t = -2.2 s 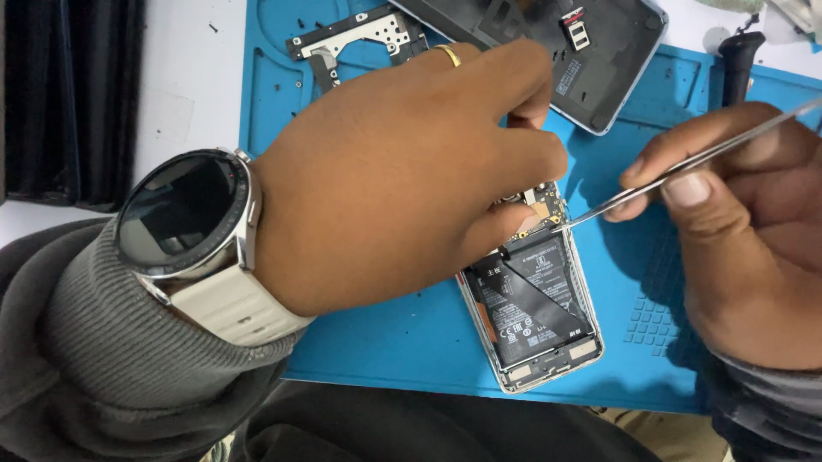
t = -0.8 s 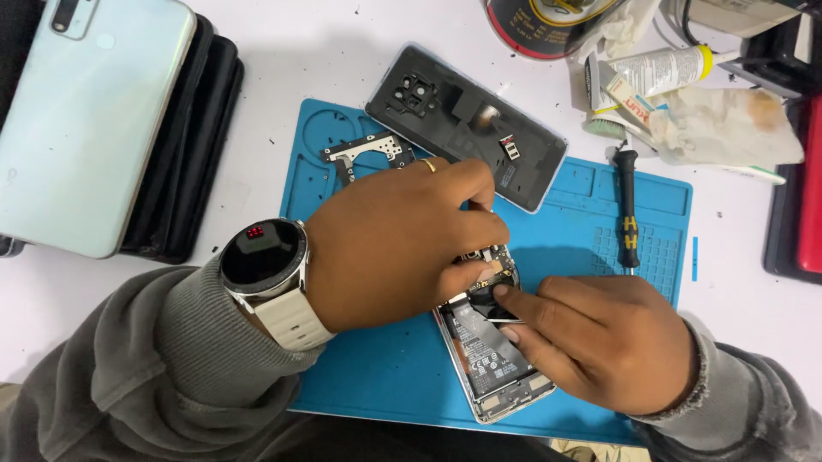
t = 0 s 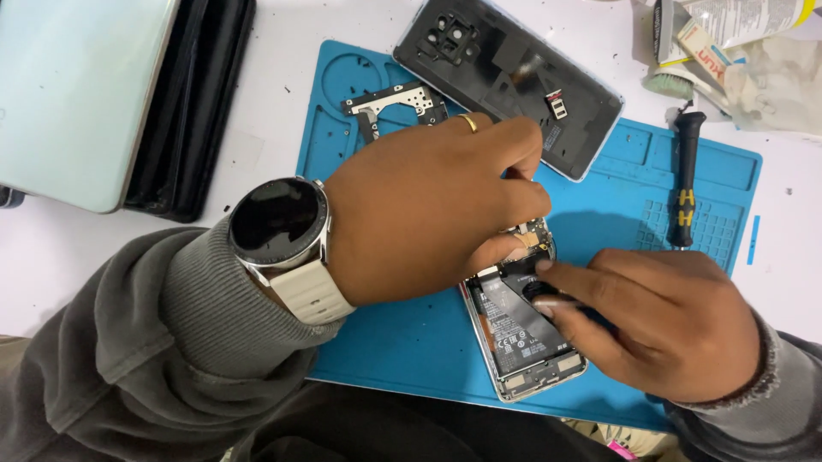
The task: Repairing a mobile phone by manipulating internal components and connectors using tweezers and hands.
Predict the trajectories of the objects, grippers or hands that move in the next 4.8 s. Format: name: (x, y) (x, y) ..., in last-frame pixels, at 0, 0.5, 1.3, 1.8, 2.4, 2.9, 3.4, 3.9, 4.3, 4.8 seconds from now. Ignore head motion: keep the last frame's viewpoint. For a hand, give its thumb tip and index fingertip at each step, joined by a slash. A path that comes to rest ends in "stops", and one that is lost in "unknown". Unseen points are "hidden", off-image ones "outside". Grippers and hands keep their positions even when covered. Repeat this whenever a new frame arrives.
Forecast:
metal tweezers: (563, 303) (556, 299) (541, 298) (560, 300) (586, 303) (583, 297) (576, 268) (574, 258) (607, 295) (572, 313)
phone motherboard with cameras: (527, 234) (525, 234) (498, 232) (494, 232) (489, 235) (487, 235) (486, 237) (483, 240) (490, 240) (497, 238)
left hand: (515, 240)/(504, 217) (512, 243)/(506, 216) (472, 230)/(513, 204) (452, 243)/(507, 211) (420, 202)/(504, 215) (407, 197)/(491, 224) (409, 201)/(487, 229) (404, 206)/(489, 240) (436, 226)/(482, 238) (462, 247)/(506, 220)
right hand: (554, 323)/(544, 275) (551, 320)/(540, 265) (551, 316)/(531, 266) (627, 303)/(605, 270) (580, 290)/(580, 279) (574, 279)/(571, 273) (574, 245)/(568, 253) (573, 243)/(561, 241) (679, 261)/(654, 249) (577, 307)/(542, 260)

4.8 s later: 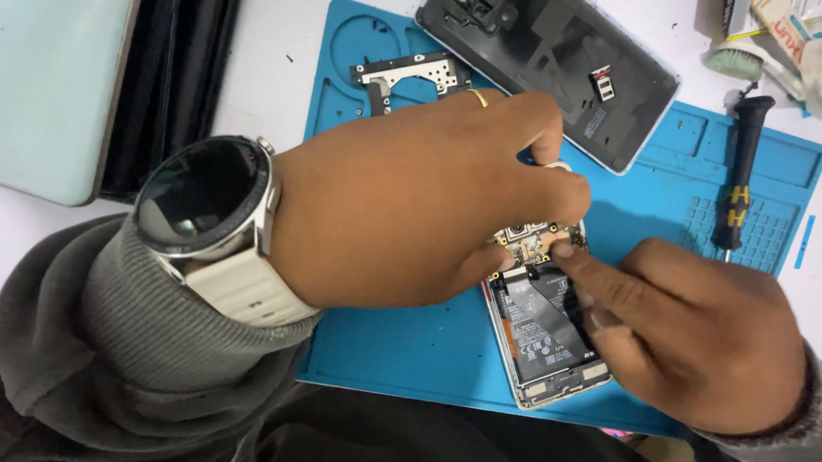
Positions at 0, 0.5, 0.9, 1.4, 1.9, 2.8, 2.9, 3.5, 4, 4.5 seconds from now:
metal tweezers: (604, 317) (612, 305) (594, 293) (616, 288) (589, 292) (569, 297) (571, 297) (567, 297) (578, 307) (584, 303)
left hand: (488, 244)/(544, 216) (498, 245)/(542, 194) (506, 205)/(522, 203) (483, 187)/(478, 206) (495, 192)/(495, 202) (493, 209)/(508, 202) (496, 212)/(521, 200) (500, 217)/(518, 204) (497, 206)/(479, 218) (499, 201)/(483, 215)
right hand: (608, 310)/(573, 258) (587, 299)/(580, 233) (573, 292)/(562, 222) (588, 275)/(573, 218) (578, 281)/(558, 221) (574, 280)/(548, 220) (572, 279)/(548, 218) (573, 281)/(551, 215) (567, 273)/(565, 223) (568, 271)/(562, 223)

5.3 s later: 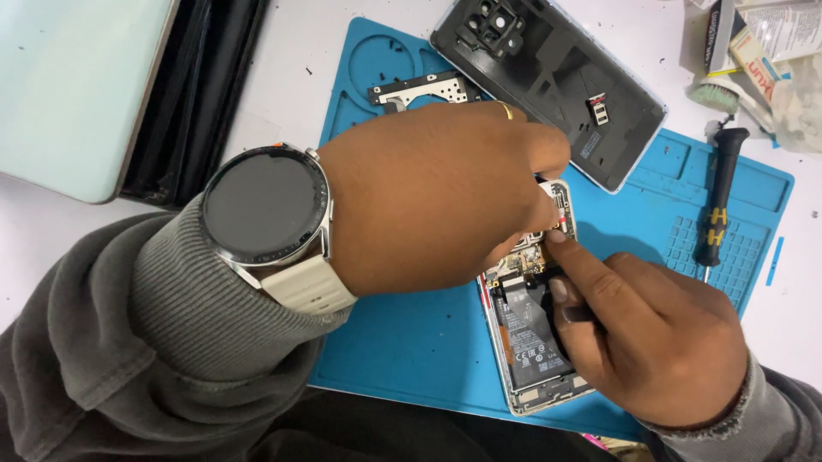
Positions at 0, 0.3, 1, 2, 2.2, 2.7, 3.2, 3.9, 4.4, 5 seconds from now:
metal tweezers: (577, 313) (570, 316) (569, 310) (576, 321) (573, 319) (581, 309) (588, 307) (557, 341) stops
left hand: (506, 221)/(498, 230) (512, 220)/(504, 230) (500, 217)/(526, 229) (496, 208)/(504, 239) (491, 207)/(499, 240) (499, 212)/(496, 235) (504, 212)/(509, 230) (515, 221)/(513, 220) (516, 220)/(514, 222) (508, 221)/(517, 220)
right hand: (567, 290)/(559, 237) (569, 290)/(557, 237) (567, 293)/(552, 235) (567, 284)/(551, 236) (566, 285)/(548, 234) (567, 287)/(549, 237) (571, 291)/(552, 234) (549, 337)/(529, 290) (547, 329)/(521, 284) (574, 319)/(521, 285)

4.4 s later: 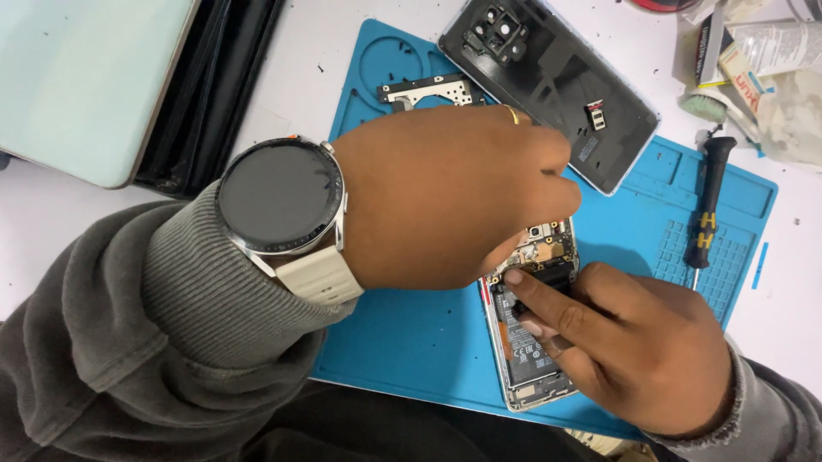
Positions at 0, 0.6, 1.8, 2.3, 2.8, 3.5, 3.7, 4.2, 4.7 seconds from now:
metal tweezers: (555, 341) (556, 341) (561, 347) (564, 352) (546, 364) (621, 362) (604, 352) (570, 358) (603, 348)
left hand: (514, 221)/(513, 222) (507, 222)/(516, 220) (497, 217)/(508, 222) (488, 214)/(505, 223) (489, 212)/(504, 223) (491, 215)/(504, 225) (496, 223)/(516, 222) (473, 215)/(506, 227) (481, 217)/(514, 228)
right hand: (543, 328)/(518, 284) (568, 319)/(518, 285) (550, 315)/(519, 284) (543, 316)/(516, 282) (546, 327)/(513, 280) (590, 311)/(566, 278) (584, 314)/(559, 266) (587, 325)/(553, 266) (580, 310)/(559, 272)

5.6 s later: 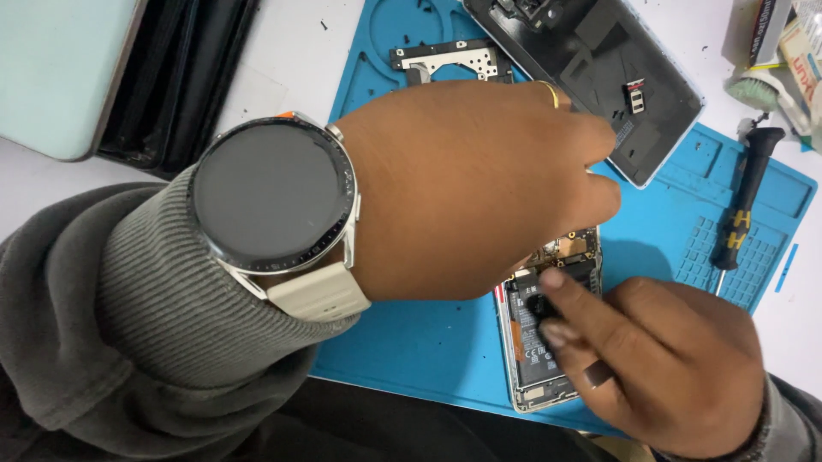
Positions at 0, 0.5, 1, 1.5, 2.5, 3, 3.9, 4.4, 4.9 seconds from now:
metal tweezers: (596, 373) (551, 372) (575, 362) (714, 330) (643, 343) (651, 342) stops
phone motherboard with cameras: (565, 245) (564, 246) (562, 245) (543, 228) stops
left hand: (507, 220)/(531, 221) (502, 210)/(522, 220) (494, 254)/(527, 226) (462, 205)/(538, 216) (485, 356)/(496, 300) (470, 349)/(506, 292) (487, 360)/(506, 295) (489, 349)/(498, 293) (489, 349)/(496, 292)
right hand: (565, 331)/(549, 286) (516, 356)/(508, 292) (528, 344)/(509, 285) (761, 330)/(708, 313) (599, 344)/(604, 328) (601, 340)/(614, 325) (602, 351)/(612, 324) (605, 343)/(618, 315) (602, 347)/(609, 316)

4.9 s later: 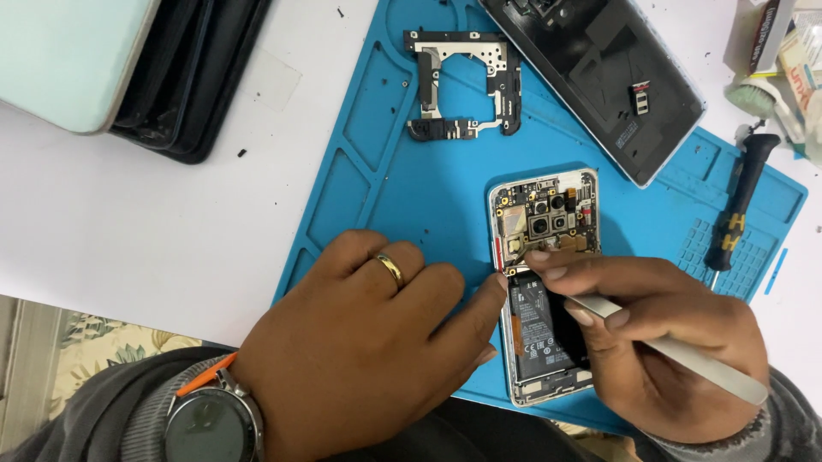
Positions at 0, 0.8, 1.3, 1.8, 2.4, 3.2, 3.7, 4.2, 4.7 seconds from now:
metal tweezers: (645, 332) (651, 328) (649, 335) (646, 341) (643, 342) (636, 338) (770, 272) (656, 321) (664, 333)
left hand: (488, 340)/(497, 283) (490, 345)/(503, 289) (493, 341)/(498, 293) (491, 346)/(500, 293) (477, 329)/(506, 283) (474, 320)/(507, 287) (490, 357)/(515, 278) (505, 400)/(536, 297) (700, 155)/(655, 163)
right hand: (599, 340)/(607, 309) (597, 329)/(618, 313) (594, 339)/(622, 311) (595, 346)/(621, 315) (593, 345)/(613, 314) (602, 345)/(607, 318) (752, 284)/(776, 267) (641, 308)/(615, 266) (663, 306)/(620, 260)

